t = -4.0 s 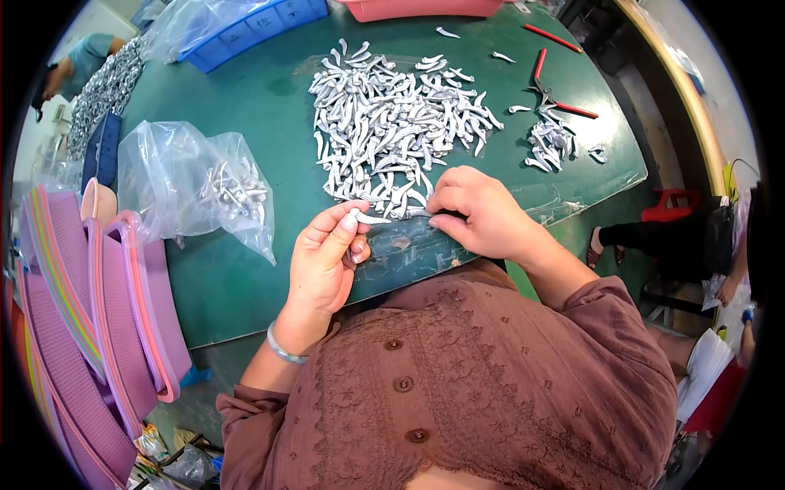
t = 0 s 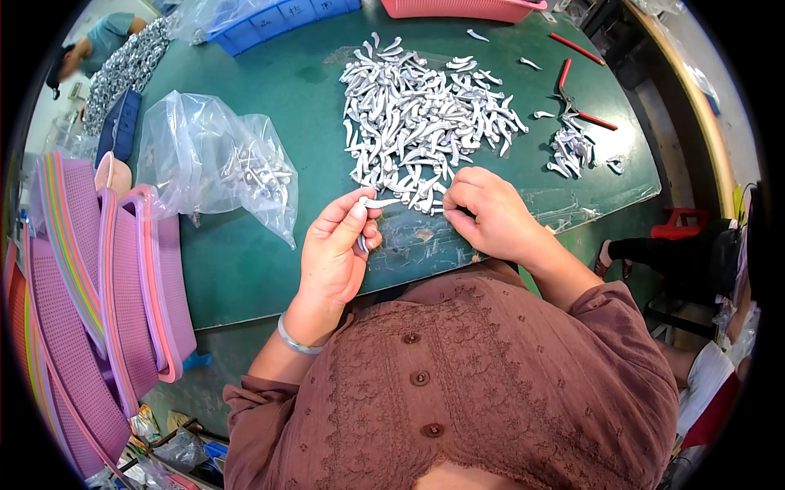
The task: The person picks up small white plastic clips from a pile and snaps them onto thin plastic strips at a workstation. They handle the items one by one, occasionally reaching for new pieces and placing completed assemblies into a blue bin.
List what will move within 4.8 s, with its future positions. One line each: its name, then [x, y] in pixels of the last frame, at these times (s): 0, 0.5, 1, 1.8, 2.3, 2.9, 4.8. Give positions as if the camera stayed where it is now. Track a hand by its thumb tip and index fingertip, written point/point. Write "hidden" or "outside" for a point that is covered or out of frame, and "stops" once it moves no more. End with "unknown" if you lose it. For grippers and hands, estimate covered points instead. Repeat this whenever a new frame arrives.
small curved silvery-white piece: [380, 203] [379, 206] [386, 213] [384, 223] [384, 223] [384, 221] [386, 233]
small bunch of curved silvery pieces: [362, 244] [363, 246] [369, 251] [370, 255] [370, 255] [367, 255] [364, 283]
left hand: [359, 205]/[369, 191] [357, 206]/[369, 194] [365, 210]/[379, 200] [368, 217]/[383, 206] [367, 216]/[381, 204] [365, 216]/[379, 203] [376, 240]/[385, 231]

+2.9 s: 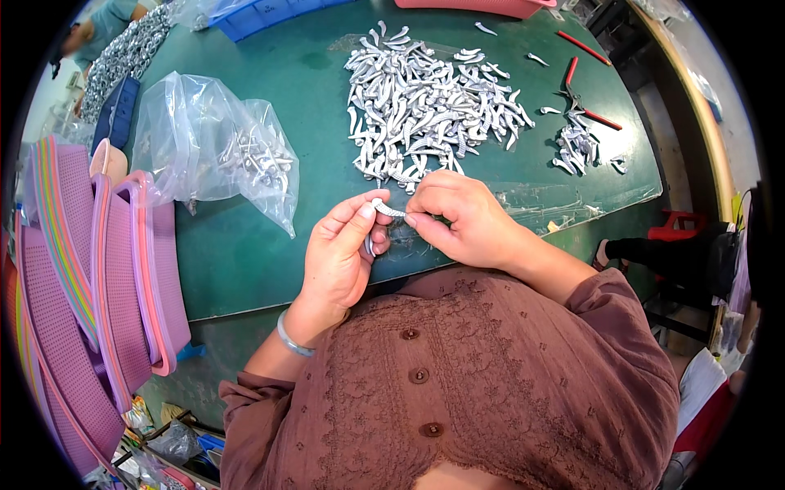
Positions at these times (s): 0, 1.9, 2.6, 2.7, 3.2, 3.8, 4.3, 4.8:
small bunch of curved silvery pieces: [369, 246] [366, 274] [367, 274] [366, 273] [358, 254] [356, 247] stops
left hand: [368, 206]/[383, 193] [380, 231]/[388, 221] [380, 229]/[390, 220] [379, 228]/[390, 217] [358, 206]/[374, 198] [351, 200]/[370, 192] stops
right hand: [416, 220]/[420, 216] [407, 198]/[409, 202] [409, 196]/[409, 197] [409, 196]/[409, 197] [408, 199]/[408, 201] [406, 211]/[407, 209] [404, 220]/[406, 216] [406, 221]/[408, 221]

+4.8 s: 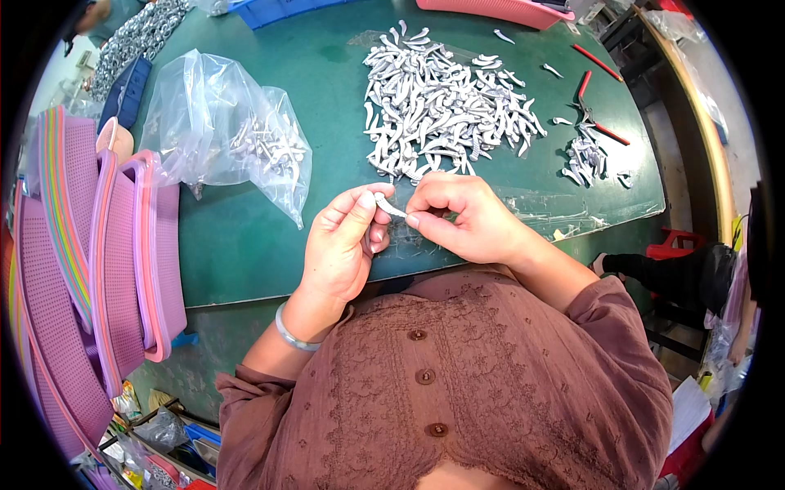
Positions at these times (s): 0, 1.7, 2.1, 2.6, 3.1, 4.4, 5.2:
small curved silvery-white piece: [389, 207] [398, 75] [400, 90] [393, 100] [390, 101] [499, 38] [505, 28]
left hand: [366, 193]/[387, 188] [363, 82]/[384, 79] [375, 108]/[390, 99] [384, 120]/[393, 108] [386, 122]/[395, 110] [376, 119]/[385, 108] [377, 120]/[388, 116]
right hand: [417, 218]/[419, 219] [411, 125]/[416, 101] [407, 120]/[408, 118] [405, 131]/[407, 127] [403, 135]/[405, 129] [503, 48]/[503, 46] [463, 124]/[461, 116]

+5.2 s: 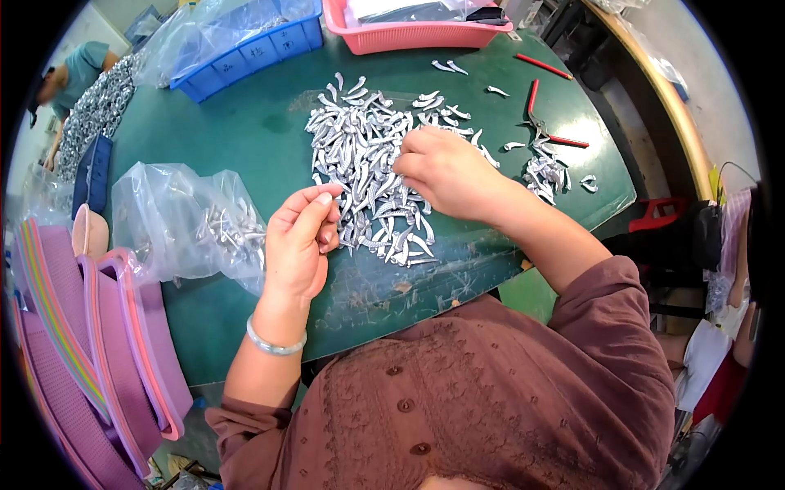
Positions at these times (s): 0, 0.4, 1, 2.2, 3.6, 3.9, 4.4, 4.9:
small curved silvery-white piece: hidden [381, 173] [354, 193] stops
right hand: [412, 179]/[408, 171] [386, 178]/[369, 167] [370, 176]/[356, 174] [376, 172]/[365, 180] [374, 174]/[368, 192] [373, 180]/[366, 193] stops

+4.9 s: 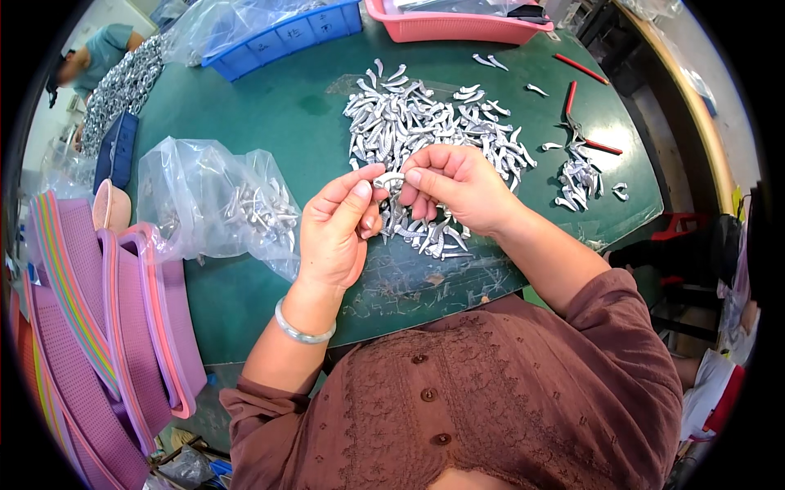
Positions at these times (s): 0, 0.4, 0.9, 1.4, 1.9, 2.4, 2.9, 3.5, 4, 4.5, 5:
small curved silvery-white piece: [389, 178] [384, 180] [586, 205] [579, 217] stops
small curved silvery-white piece: hidden hidden hidden hidden hidden hidden hidden [414, 193] [402, 186] [396, 188] [394, 187]
right hand: [412, 172]/[403, 179] [412, 175]/[404, 181] [590, 200]/[584, 202] [592, 219]/[592, 214] [512, 185]/[514, 164] [472, 211]/[467, 187] [452, 217]/[445, 196] [428, 199]/[423, 193] [412, 187]/[401, 184] [411, 190]/[399, 184] [422, 175]/[402, 173]

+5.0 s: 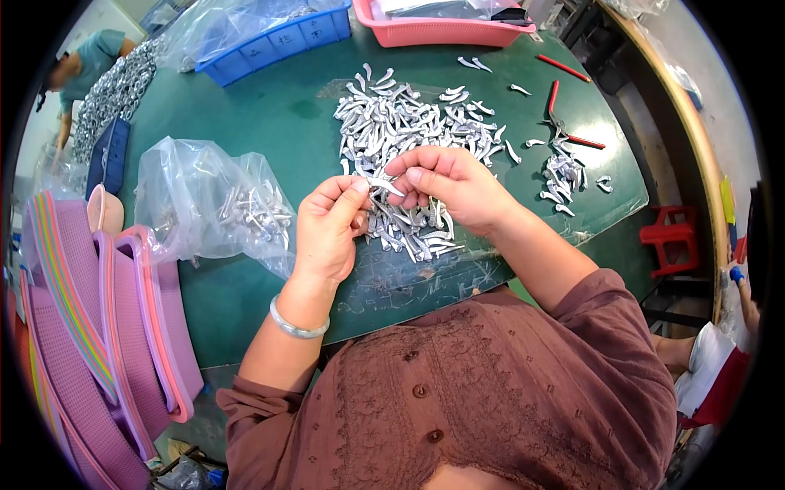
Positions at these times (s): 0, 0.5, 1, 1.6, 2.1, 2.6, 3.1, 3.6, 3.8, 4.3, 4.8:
small curved silvery-white piece: [384, 185] [386, 182] [387, 183] [385, 183] [386, 187] [386, 187] [384, 188] [384, 188] [384, 188] [348, 196] hidden
small bunch of curved silvery pieces: hidden hidden hidden hidden hidden hidden hidden hidden hidden [345, 214] [362, 230]
left hand: [358, 182]/[364, 186] [360, 184]/[369, 186] [362, 185]/[371, 189] [363, 185]/[372, 185] [361, 184]/[368, 185] [360, 184]/[367, 188] [359, 184]/[366, 189] [359, 183]/[366, 189] [356, 183]/[366, 189] [324, 180]/[339, 181] [372, 192]/[379, 187]
right hand: [410, 173]/[391, 171] [407, 185]/[394, 178] [408, 188]/[394, 181] [409, 185]/[400, 165] [410, 185]/[397, 163] [411, 182]/[397, 161] [412, 181]/[396, 161] [413, 182]/[396, 164] [411, 183]/[396, 166] [427, 230]/[415, 213] [416, 190]/[400, 184]

